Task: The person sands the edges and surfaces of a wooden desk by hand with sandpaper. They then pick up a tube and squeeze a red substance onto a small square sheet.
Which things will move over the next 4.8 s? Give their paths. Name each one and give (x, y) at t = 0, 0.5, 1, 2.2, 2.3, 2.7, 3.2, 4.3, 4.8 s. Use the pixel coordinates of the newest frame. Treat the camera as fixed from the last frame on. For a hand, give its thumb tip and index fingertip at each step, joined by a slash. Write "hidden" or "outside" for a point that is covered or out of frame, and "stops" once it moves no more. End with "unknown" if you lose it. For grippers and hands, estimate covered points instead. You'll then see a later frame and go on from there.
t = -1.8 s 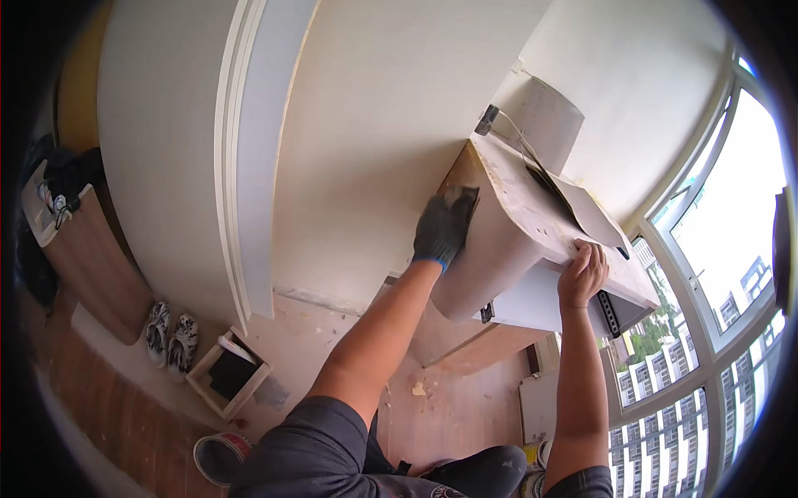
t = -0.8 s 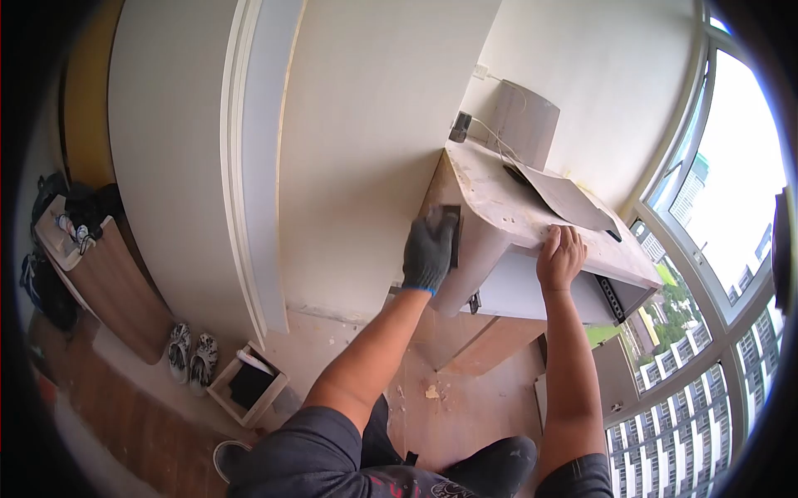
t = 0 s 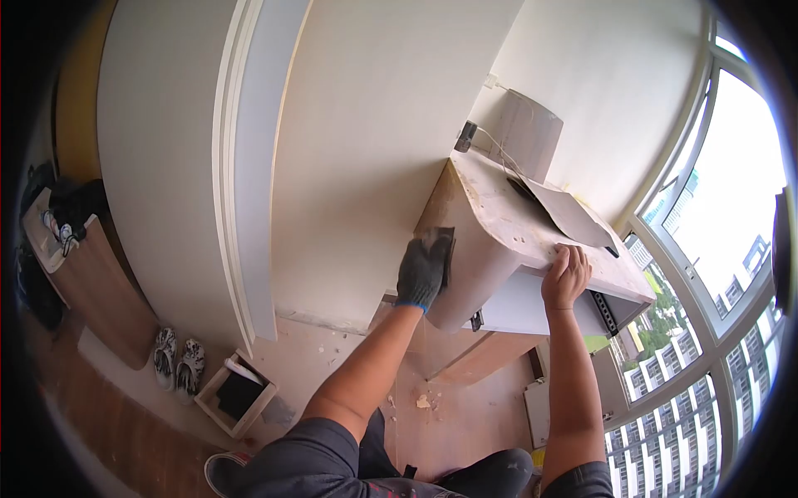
folded dark sandpaper: (444, 244) (447, 228) (438, 228) (423, 230) (434, 204) (423, 237) (426, 231) (420, 231) (425, 270)
left hand: (447, 236)/(428, 243) (449, 221)/(431, 230) (438, 222)/(424, 235) (432, 220)/(421, 225) (442, 195)/(429, 203) (432, 238)/(416, 237) (433, 226)/(418, 231) (423, 227)/(410, 237) (417, 259)/(411, 270)

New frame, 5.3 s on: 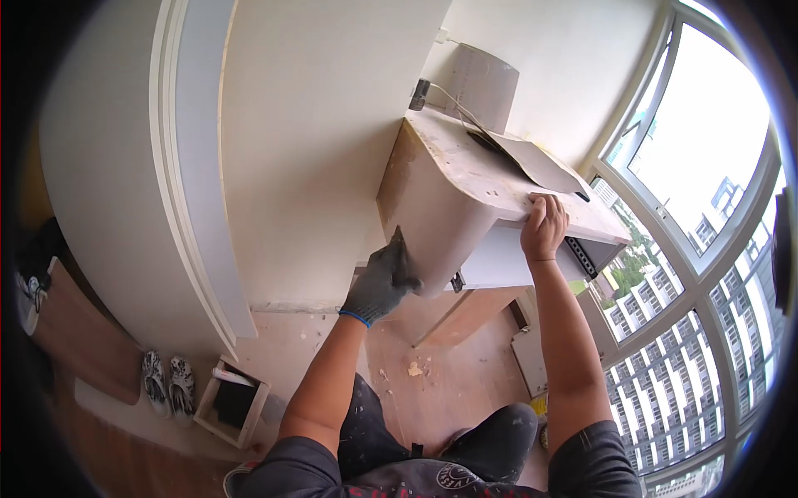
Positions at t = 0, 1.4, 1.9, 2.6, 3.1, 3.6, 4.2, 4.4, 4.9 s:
folded dark sandpaper: (403, 250) (394, 225) (403, 236) (390, 225) (393, 244) (389, 220) (408, 264) (399, 223) (415, 230)
left hand: (414, 268)/(401, 240) (394, 232)/(404, 226) (405, 239)/(400, 230) (394, 223)/(402, 227) (395, 222)/(399, 220) (402, 232)/(393, 225) (399, 251)/(397, 234) (406, 239)/(401, 226) (426, 251)/(413, 223)

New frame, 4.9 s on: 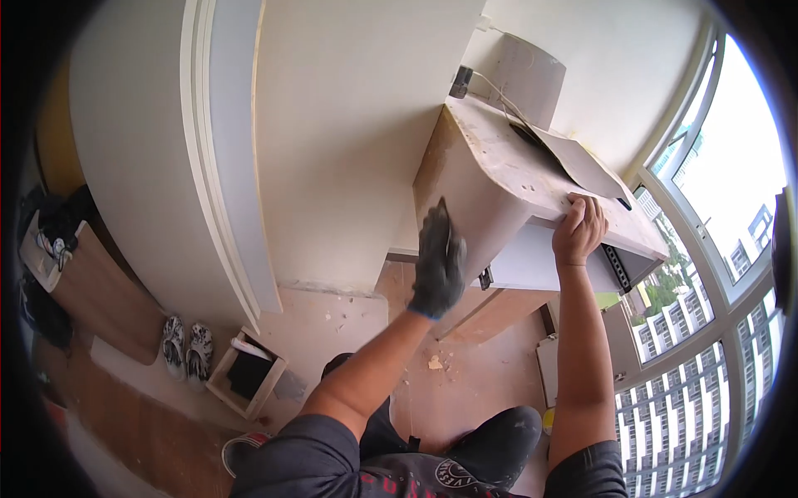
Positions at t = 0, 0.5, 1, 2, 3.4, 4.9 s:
folded dark sandpaper: (446, 220) (406, 357) (400, 360) (451, 262) (529, 167) hidden
left hand: (455, 243)/(444, 212) (417, 362)/(409, 354) (416, 364)/(403, 357) (493, 269)/(481, 262) (412, 298)/(386, 258) (231, 428)/(224, 427)
right hand: (579, 201)/(570, 199) (450, 240)/(468, 196) (426, 319)/(428, 311) (467, 341)/(460, 339) (508, 373)/(500, 374) (518, 379)/(503, 388)

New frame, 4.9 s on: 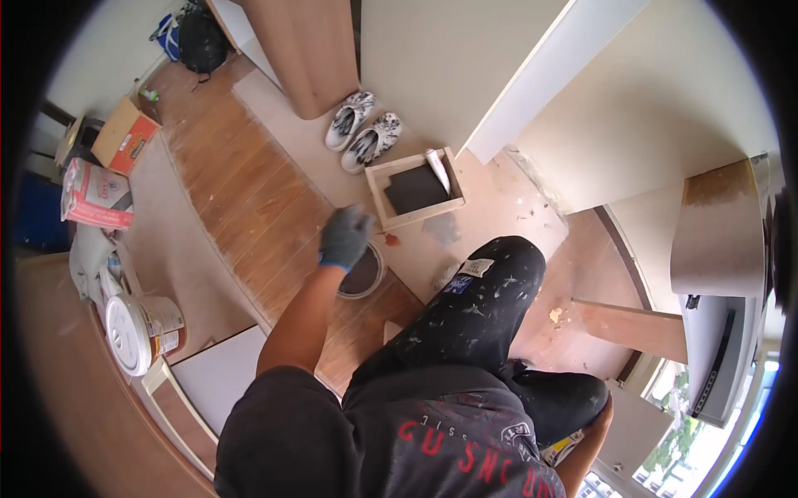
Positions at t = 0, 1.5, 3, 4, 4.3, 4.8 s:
white tube of red paste: (438, 169) (438, 169) (430, 203) (414, 216) (413, 227) (412, 226)
left hand: (373, 221)/(363, 215) (448, 177)/(444, 161) (440, 196)/(445, 202) (440, 218)/(431, 216) (434, 228)/(426, 227) (435, 227)/(425, 224)
right hand: (611, 392)/(596, 387) (609, 403)/(595, 396) (611, 412)/(603, 411) (617, 392)/(613, 398) (613, 403)/(605, 409) (616, 400)/(607, 406)

